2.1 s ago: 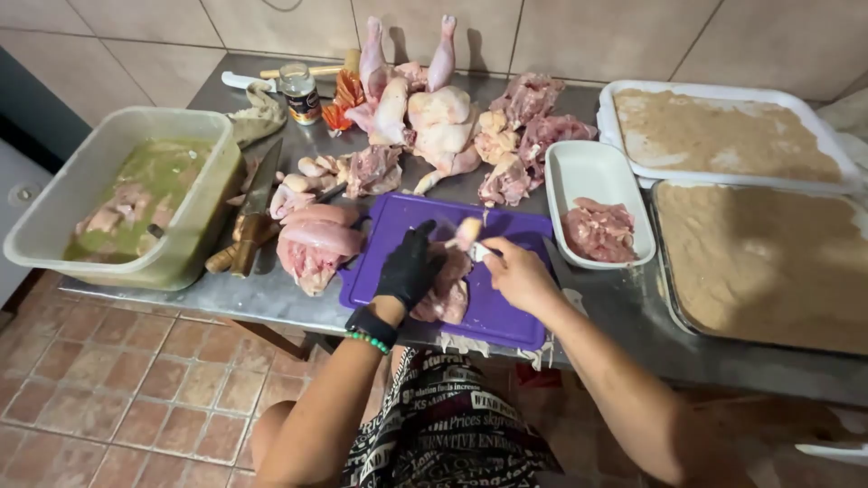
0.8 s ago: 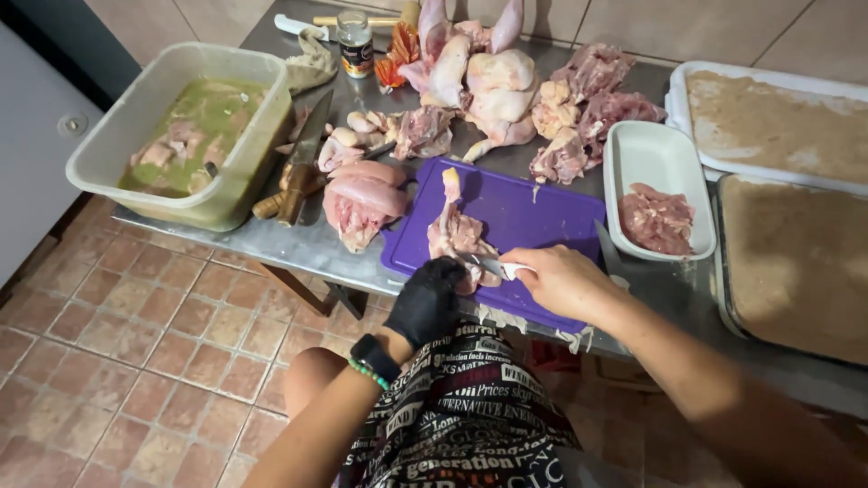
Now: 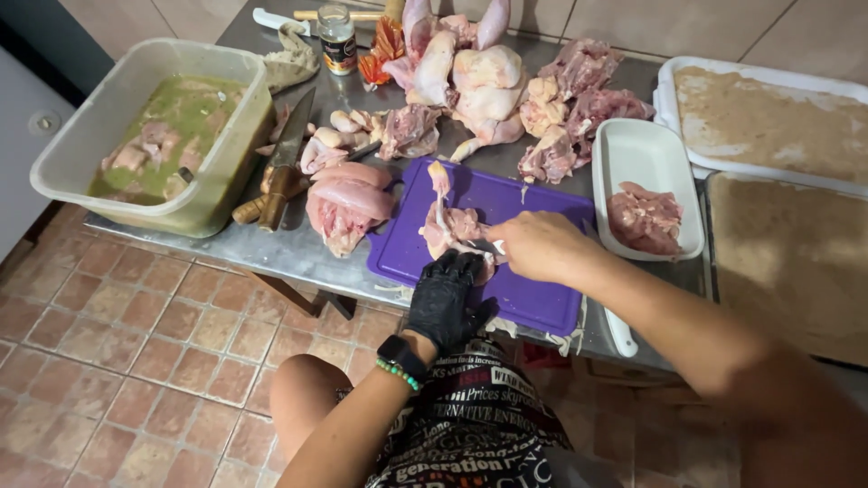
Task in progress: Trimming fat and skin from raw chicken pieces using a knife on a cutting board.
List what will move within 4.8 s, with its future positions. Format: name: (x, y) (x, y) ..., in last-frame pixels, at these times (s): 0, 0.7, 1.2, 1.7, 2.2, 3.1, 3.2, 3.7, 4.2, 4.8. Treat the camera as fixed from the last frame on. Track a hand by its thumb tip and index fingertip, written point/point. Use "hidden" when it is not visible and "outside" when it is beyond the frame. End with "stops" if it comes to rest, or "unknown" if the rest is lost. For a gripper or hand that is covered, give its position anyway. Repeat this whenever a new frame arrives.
small knife with cream handle: (491, 247) (529, 279) (518, 272) (538, 282) (546, 274) (498, 244) (492, 234) (523, 238) (509, 270) (512, 249)
skinless chicken leg meat: (456, 235) (468, 238) (469, 239) (475, 242) (478, 248) (473, 248) (475, 239) (479, 236) (471, 247) (455, 248)
left hand: (500, 307)/(488, 259) (482, 307)/(471, 260) (520, 319)/(497, 264) (523, 314)/(495, 271) (489, 241)/(482, 239) (493, 260)/(476, 250) (487, 243)/(472, 241) (495, 249)/(485, 233) (455, 234)/(454, 226) (419, 256)/(416, 246)
right hand: (505, 249)/(487, 253) (541, 285)/(520, 275) (544, 287)/(511, 271) (578, 311)/(544, 286) (557, 306)/(565, 290) (512, 268)/(517, 255) (505, 252)/(510, 239) (530, 262)/(540, 248) (516, 292)/(511, 283) (530, 274)/(516, 242)

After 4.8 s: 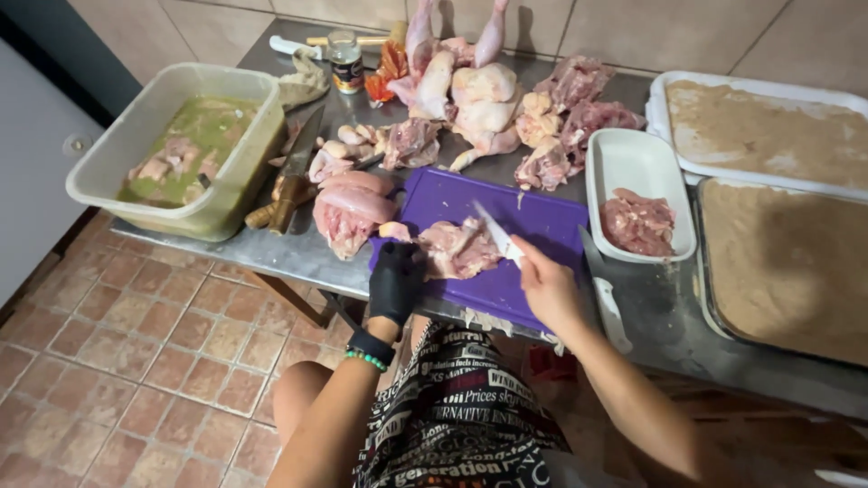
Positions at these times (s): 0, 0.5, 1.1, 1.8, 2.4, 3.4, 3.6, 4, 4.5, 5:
small knife with cream handle: (507, 247) (474, 266) (504, 244) (481, 252) (487, 237) (487, 222) (528, 246) (570, 291) stops
skinless chicken leg meat: (456, 249) (464, 247) (464, 241) (469, 236) (461, 239) (459, 249) (456, 257) (463, 260) (527, 179) (522, 181)
left hand: (421, 257)/(418, 248) (444, 265)/(431, 256) (476, 268)/(436, 246) (461, 254)/(443, 248) (467, 248)/(455, 257) (447, 246)/(433, 255) (455, 240)/(434, 224) (479, 244)/(477, 238) (502, 159)/(504, 156) (477, 158)/(471, 147)
right hand: (525, 270)/(511, 240) (507, 288)/(481, 271) (522, 272)/(503, 243) (507, 274)/(486, 253) (492, 245)/(466, 227) (513, 251)/(486, 223) (537, 265)/(531, 238) (580, 316)/(584, 289) stops

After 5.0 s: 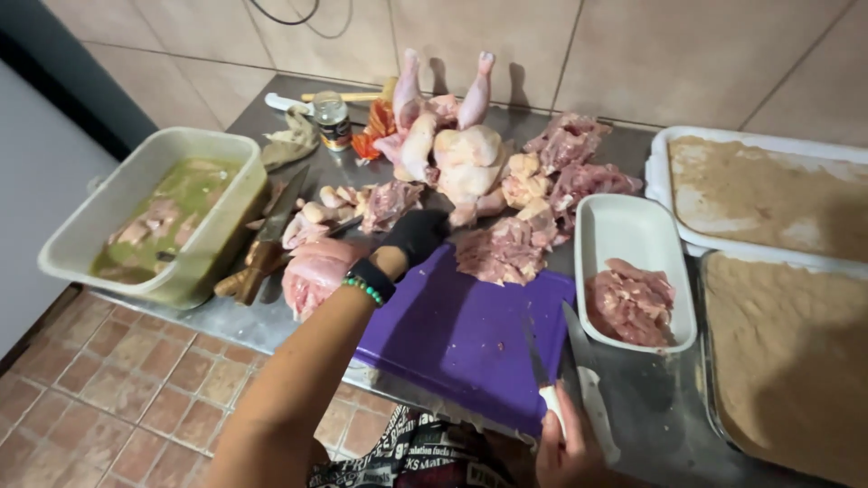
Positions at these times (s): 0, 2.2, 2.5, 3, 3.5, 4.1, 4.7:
small knife with cream handle: (545, 385) (543, 348) (524, 366) (519, 389) (503, 375) stops
larger knife with white riveted handle: (586, 370) (586, 370) (586, 370) (586, 370) (586, 371) (560, 342) (539, 321)
skin-on chicken leg quarter: (416, 146) (407, 117) (427, 233) (453, 308) (444, 293) (447, 304) (467, 302)
left hand: (453, 225)/(449, 212) (412, 136)/(398, 136) (427, 239)/(425, 217) (448, 344)/(462, 301) (446, 311)/(442, 281) (450, 334)/(443, 288) (477, 305)/(462, 270)
right hand: (554, 414)/(558, 388) (553, 413)/(555, 385) (551, 404)/(554, 380) (540, 404)/(553, 359) (585, 408)/(608, 381) (559, 370)/(573, 340) (555, 341)/(536, 308)

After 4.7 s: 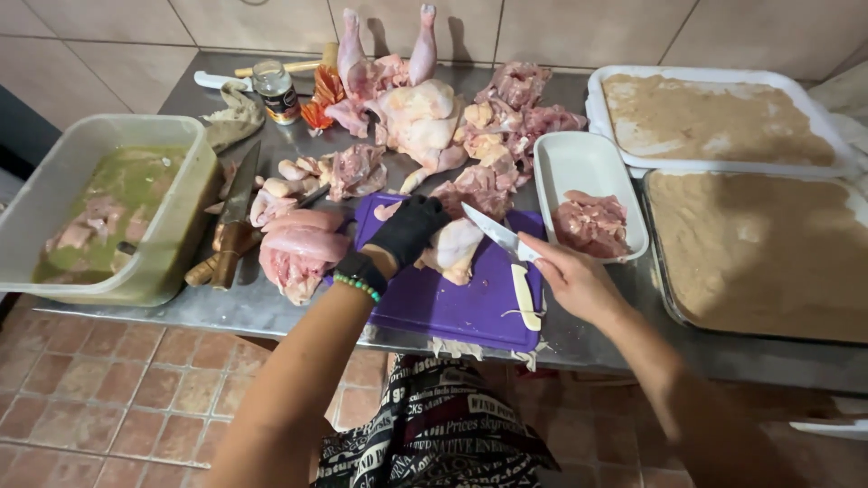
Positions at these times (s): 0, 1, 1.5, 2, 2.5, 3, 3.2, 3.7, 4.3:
larger knife with white riveted handle: (521, 248) (498, 255) (486, 251) (477, 260) (463, 258) (456, 282) (457, 291) (466, 283) (439, 304)
skin-on chicken leg quarter: (449, 247) (451, 249) (440, 263) (438, 261) (440, 258) (434, 257) (437, 253) (405, 291) (399, 298)
left hand: (459, 248)/(439, 219) (463, 217)/(443, 205) (465, 261)/(447, 257) (435, 274)/(435, 254) (432, 281)/(434, 250) (428, 284)/(431, 245) (422, 256)/(429, 238) (386, 324)/(396, 319) (390, 325)/(402, 316)
right hand: (537, 263)/(516, 236) (516, 272)/(499, 248) (494, 259)/(478, 240) (492, 282)/(478, 252) (473, 278)/(465, 248) (473, 299)/(457, 277) (473, 303)/(459, 288) (480, 293)/(463, 277) (468, 330)/(435, 298)

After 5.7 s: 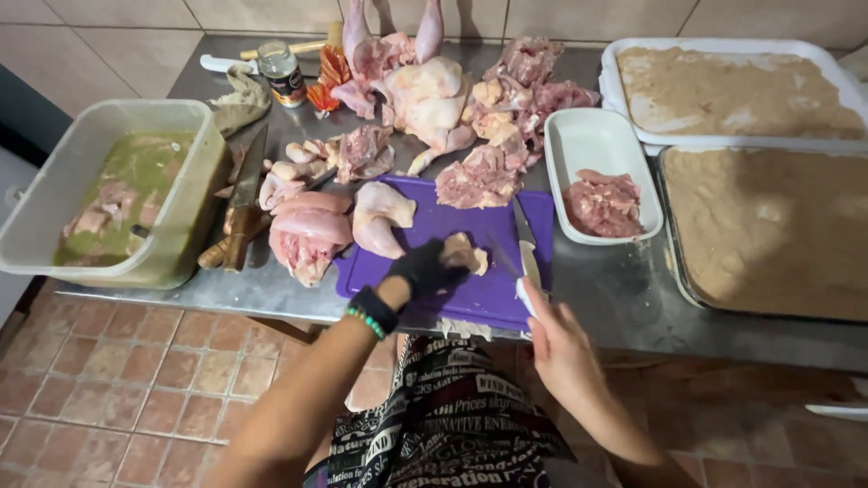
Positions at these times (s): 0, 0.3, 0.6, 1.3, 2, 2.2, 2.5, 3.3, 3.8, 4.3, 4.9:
small knife with cream handle: (526, 243) (526, 243) (526, 243) (526, 243) (526, 243) (526, 243) (526, 243) (526, 243) (526, 241) (714, 227) (585, 338)
larger knife with white riveted handle: (521, 285) (502, 291) (456, 257) (483, 287) (533, 288) (553, 278) (585, 279) (589, 289) (626, 292) stops
bony chicken offcut with skin: (461, 255) (459, 267) (450, 260) (402, 236) (406, 242) (406, 242) (406, 242) (406, 242) (407, 234) stops
small scrap of chicken fat: hidden hidden hidden (466, 263) (485, 262) hidden hidden hidden hidden hidden hidden
left hand: (467, 269)/(463, 266) (467, 289)/(447, 266) (457, 283)/(443, 267) (392, 239)/(391, 242) (499, 276)/(500, 230) (495, 274)/(513, 245) (450, 262)/(482, 251) (510, 190)/(519, 160) (405, 238)/(389, 206) (419, 247)/(388, 224) (418, 233)/(398, 226)
right hand: (532, 330)/(529, 280) (509, 318)/(489, 290) (480, 292)/(457, 260) (482, 342)/(486, 294) (553, 319)/(551, 287) (568, 311)/(569, 277) (600, 310)/(602, 279) (612, 310)/(603, 286) (524, 285)/(548, 274) (711, 256)/(695, 258) (607, 359)/(595, 336)

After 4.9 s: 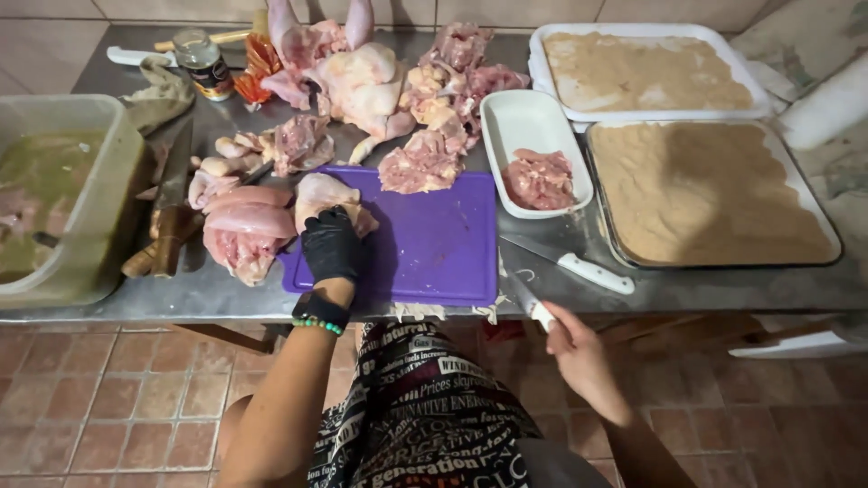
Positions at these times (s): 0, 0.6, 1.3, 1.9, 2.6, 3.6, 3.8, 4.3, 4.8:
small knife with cream handle: (534, 308) (566, 382) (554, 330) (538, 323) (520, 285) (381, 259) (401, 257) (405, 245) (409, 230)
skin-on chicken leg quarter: (323, 199) (323, 199) (323, 199) (334, 220) (404, 250) (395, 255) (396, 254) (387, 248) (382, 244)
bony chicken offcut with skin: (358, 220) (376, 191) (445, 107) stops
left hand: (367, 222)/(346, 217) (367, 215)/(365, 183) (437, 125)/(436, 89) (353, 192)/(324, 181) (373, 277)/(379, 239) (375, 269)/(374, 262) stops
right hand: (555, 325)/(543, 305) (594, 395)/(574, 378) (576, 347)/(564, 326) (561, 341)/(548, 324) (542, 306)/(529, 289) (412, 283)/(385, 262) (441, 278)/(407, 261) (408, 253)/(391, 246) (415, 238)/(401, 235)

